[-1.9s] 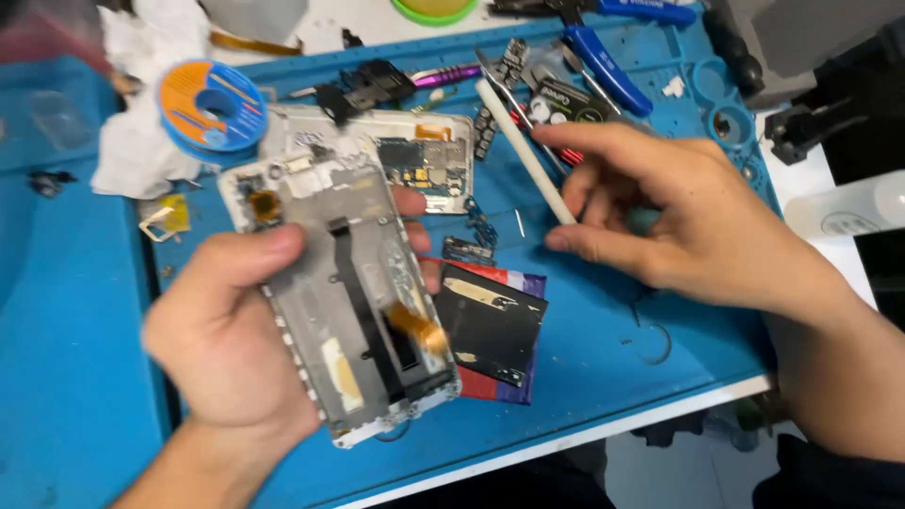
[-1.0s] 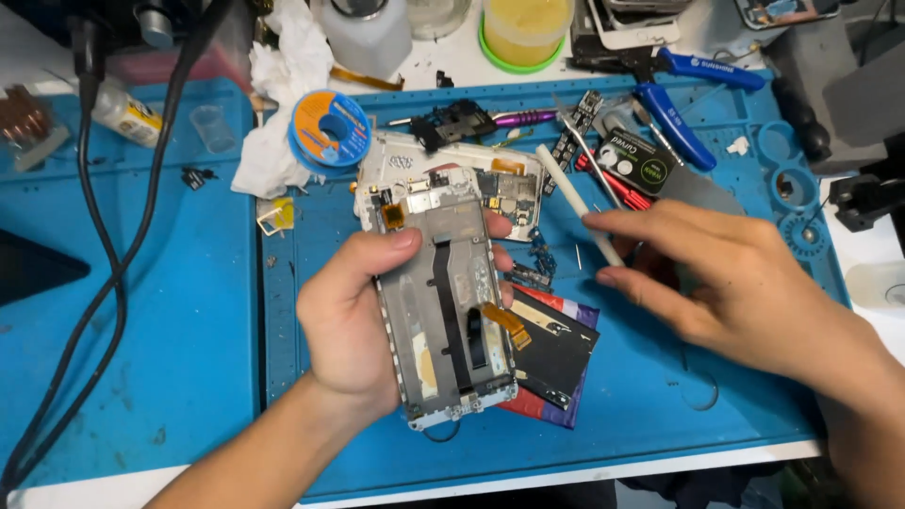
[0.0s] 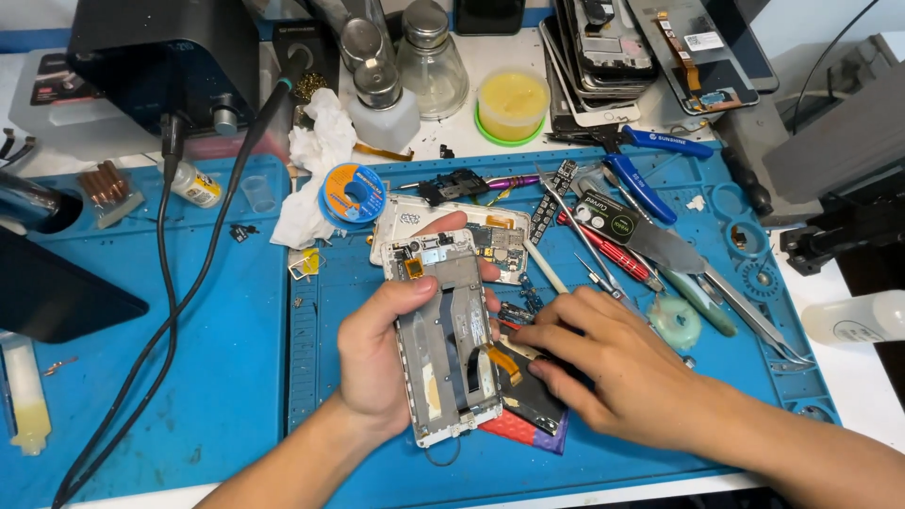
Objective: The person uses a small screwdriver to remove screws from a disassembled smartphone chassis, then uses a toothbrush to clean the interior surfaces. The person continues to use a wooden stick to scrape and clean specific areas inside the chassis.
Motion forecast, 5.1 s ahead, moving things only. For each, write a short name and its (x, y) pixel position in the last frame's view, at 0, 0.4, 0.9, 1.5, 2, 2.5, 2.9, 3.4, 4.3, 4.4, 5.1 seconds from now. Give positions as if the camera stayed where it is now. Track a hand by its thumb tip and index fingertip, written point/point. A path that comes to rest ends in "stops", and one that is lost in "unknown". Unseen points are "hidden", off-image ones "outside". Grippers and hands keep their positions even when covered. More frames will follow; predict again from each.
smartphone chassis with flex cables: (444, 339) (451, 344) (452, 347) (456, 346) (460, 351) (463, 353) (466, 355) (469, 371) (468, 363) (468, 362) (475, 377)
small gray precision screwdriver: (605, 286) (605, 286) (605, 286) (605, 286) (605, 286) (605, 286) (605, 286) (605, 286) (605, 286) (670, 315) (640, 320)
left hand: (426, 284)/(463, 223) (433, 284)/(500, 275) (436, 290)/(501, 282) (451, 290)/(482, 238) (450, 286)/(510, 292) (442, 271)/(488, 239) (421, 262)/(499, 246) (419, 273)/(508, 254) (416, 276)/(498, 254) (417, 277)/(497, 253) (467, 310)/(515, 280)
right hand: (534, 366)/(511, 334) (532, 360)/(524, 353) (561, 345)/(526, 338) (551, 354)/(542, 357) (562, 330)/(564, 323) (567, 340)/(562, 329) (566, 330)/(562, 308) (599, 297)/(590, 279) (619, 258)/(615, 245) (607, 283)/(610, 272) (606, 325)/(577, 300)

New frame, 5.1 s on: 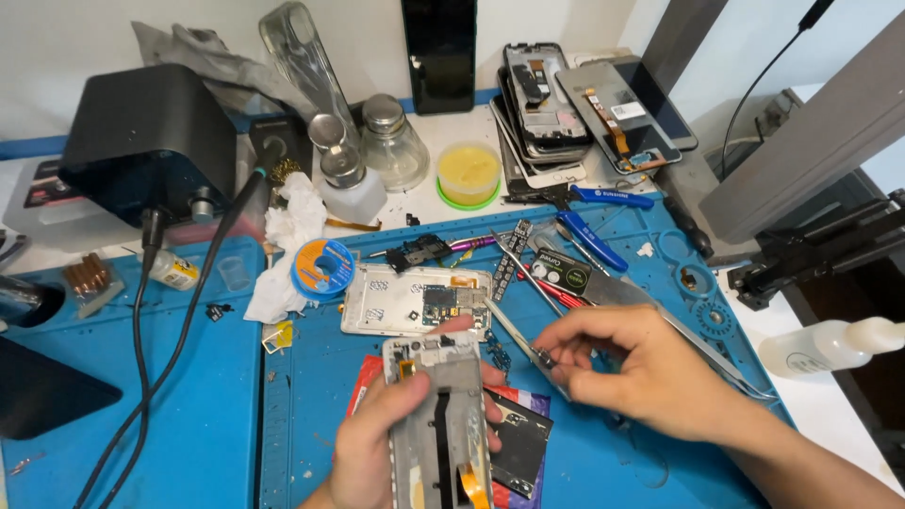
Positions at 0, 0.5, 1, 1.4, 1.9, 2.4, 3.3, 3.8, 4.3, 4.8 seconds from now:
smartphone chassis with flex cables: (438, 441) (483, 456) (486, 458) (487, 460) (479, 457) (473, 452) (478, 452) (479, 451) (478, 452) (453, 445)
small gray precision screwdriver: (566, 376) (540, 396) (535, 398) (540, 398) (534, 400) (529, 395) (531, 396) (531, 395) (529, 394) (490, 353)
left hand: (424, 374)/(475, 339) (475, 464)/(514, 403) unknown
right hand: (563, 377)/(535, 354) (545, 375)/(537, 357) (544, 389)/(544, 385) (552, 381)/(546, 387) (560, 362)/(546, 383) (567, 353)/(543, 376) (584, 382)/(578, 408) (591, 381)/(582, 416) (566, 340)/(615, 370) (579, 291)/(573, 278)

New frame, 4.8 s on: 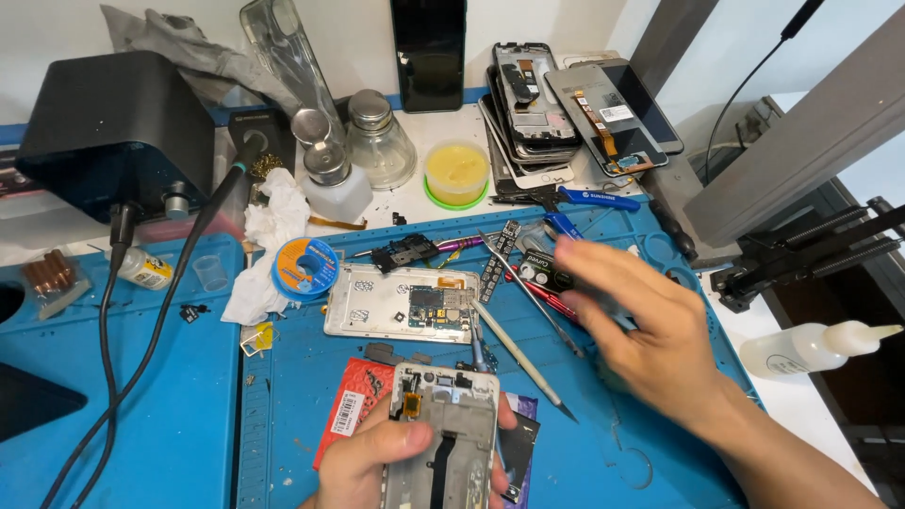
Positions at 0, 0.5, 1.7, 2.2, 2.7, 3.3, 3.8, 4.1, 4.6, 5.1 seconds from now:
smartphone chassis with flex cables: (441, 452) (425, 439) stops
small gray precision screwdriver: (481, 359) (445, 333) stops
thin metal spudger: (532, 297) (532, 297) (529, 304) (600, 317) (612, 366) (630, 359) (638, 361) (648, 355) (655, 297) (643, 326)
left hand: (427, 423)/(499, 406) (400, 393)/(480, 378) (401, 399)/(478, 379) (400, 396)/(477, 378) (403, 398)/(481, 382) stops
right hand: (571, 295)/(565, 282) (593, 300)/(651, 349) (543, 339)/(548, 316) (567, 330)/(564, 328) (548, 357)/(555, 359) (569, 343)/(575, 357) (575, 348)/(591, 362) (588, 348)/(608, 360) (567, 316)/(570, 331) (571, 340)/(578, 342)

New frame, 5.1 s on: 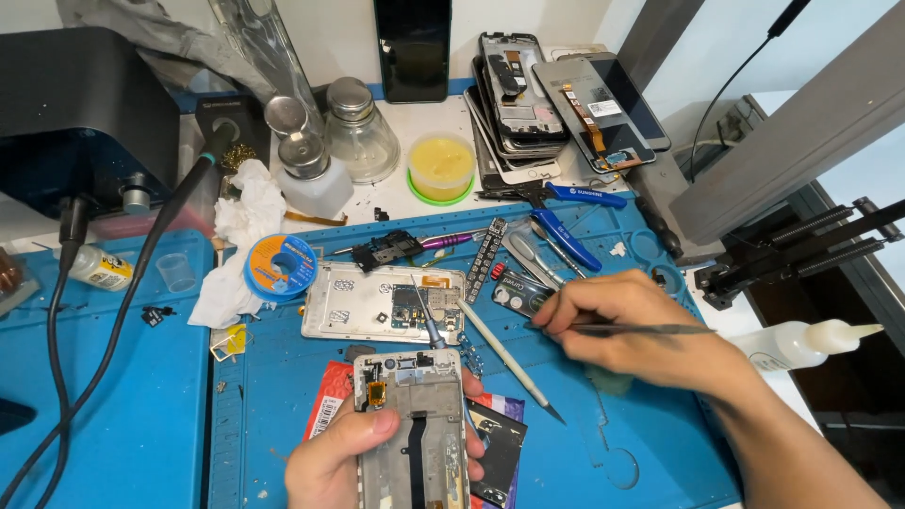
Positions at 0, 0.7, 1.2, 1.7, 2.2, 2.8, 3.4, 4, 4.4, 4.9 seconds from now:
smartphone chassis with flex cables: (413, 444) (412, 442) (411, 443) (411, 443) (412, 442) (412, 443) (422, 461) (453, 473) (418, 462) (416, 460)
small gray precision screwdriver: (436, 339) (436, 339) (436, 340) (434, 340) (435, 340) (434, 340) (443, 348) (488, 385) (565, 350) (534, 410)
thin metal spudger: (633, 328) (615, 359) (624, 368) (655, 347) (628, 291) (639, 370) (511, 329) (497, 338) stops
left hand: (387, 407)/(469, 388) (389, 405)/(468, 385) (389, 405)/(469, 387) (389, 408)/(469, 392) (391, 407)/(470, 390) (389, 405)/(468, 388) (416, 426)/(483, 395) (447, 483)/(513, 432) (383, 405)/(491, 417) (366, 383)/(464, 344)
right hand: (560, 341)/(567, 344) (550, 347)/(568, 356) (566, 361)/(583, 359) (578, 350)/(598, 353) (560, 323)/(580, 322) (571, 357)/(603, 359) (519, 376)/(512, 317) (496, 396)/(475, 391) (564, 336)/(527, 315) (516, 418)/(521, 407)

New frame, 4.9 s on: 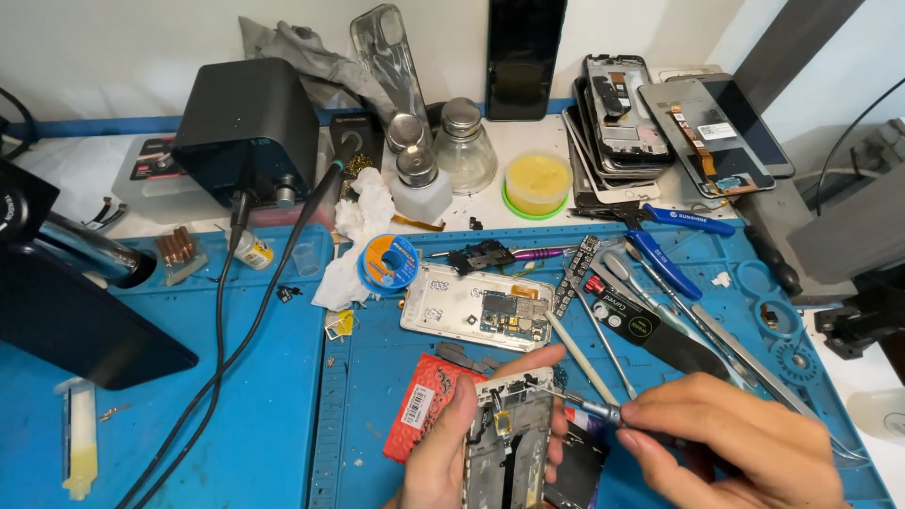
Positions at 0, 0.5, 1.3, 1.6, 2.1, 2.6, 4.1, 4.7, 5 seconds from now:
smartphone chassis with flex cables: (508, 452) (509, 449) (510, 450) (527, 443) (536, 454) (537, 453) (519, 458) (532, 468) (527, 465)
small gray precision screwdriver: (636, 421) (648, 427) (650, 429) (654, 443) (642, 438) (638, 437) (659, 441) (660, 438) (679, 334)
left hand: (470, 372)/(557, 352) (474, 383)/(559, 355) (471, 389)/(556, 356) (511, 449)/(570, 376) (559, 496)/(565, 364) (565, 499)/(560, 355) (493, 392)/(586, 398) (516, 399)/(605, 429) (514, 383)/(596, 413)
right hand: (617, 427)/(623, 417) (623, 423)/(630, 421) (630, 423)/(634, 424) (641, 427)/(641, 429) (625, 448)/(631, 444) (629, 450)/(624, 438) (638, 437)/(642, 425) (636, 435)/(642, 415) (674, 342)/(658, 325)

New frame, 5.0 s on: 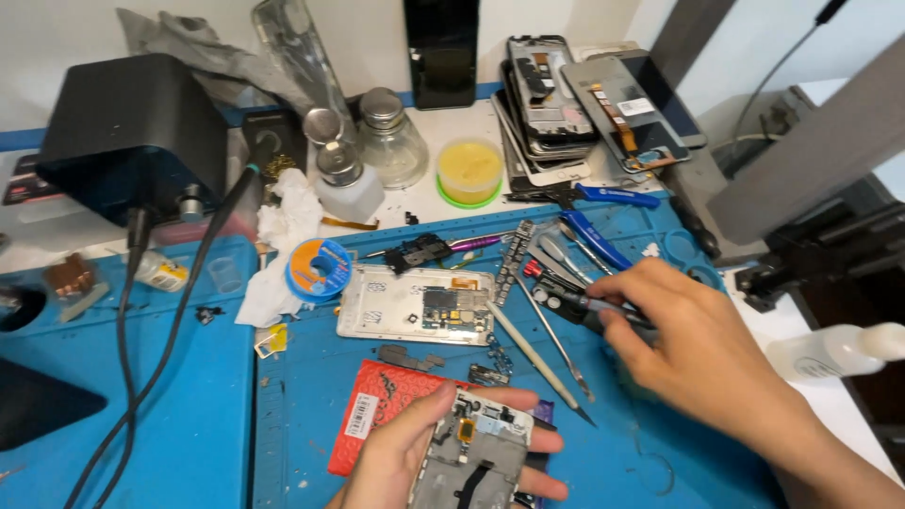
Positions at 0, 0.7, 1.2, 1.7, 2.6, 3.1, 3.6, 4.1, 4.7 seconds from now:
smartphone chassis with flex cables: (474, 461) (482, 464) (493, 486) (490, 474) (487, 464) (495, 476) stops
small gray precision screwdriver: (611, 310) (587, 368) (587, 368) (587, 368) (587, 368) hidden hidden hidden hidden
gray-green toothbrush: (571, 263) (603, 285) (618, 288) (620, 270) (587, 396) (539, 410) (544, 418) (564, 377) (562, 375)
left hand: (455, 379)/(539, 398) (481, 426)/(543, 416) (493, 508)/(558, 443) (493, 501)/(551, 437) (498, 480)/(543, 421) (509, 482)/(546, 449) (517, 487)/(554, 459) (519, 489)/(547, 457) (516, 490)/(535, 454)
right hand: (607, 319)/(592, 303) (611, 285)/(606, 280) (606, 281)/(609, 288) (611, 270)/(602, 250) (597, 403)/(568, 385) (545, 423)/(532, 421) (553, 433)/(538, 430) (582, 391)/(545, 385) (603, 368)/(555, 373)

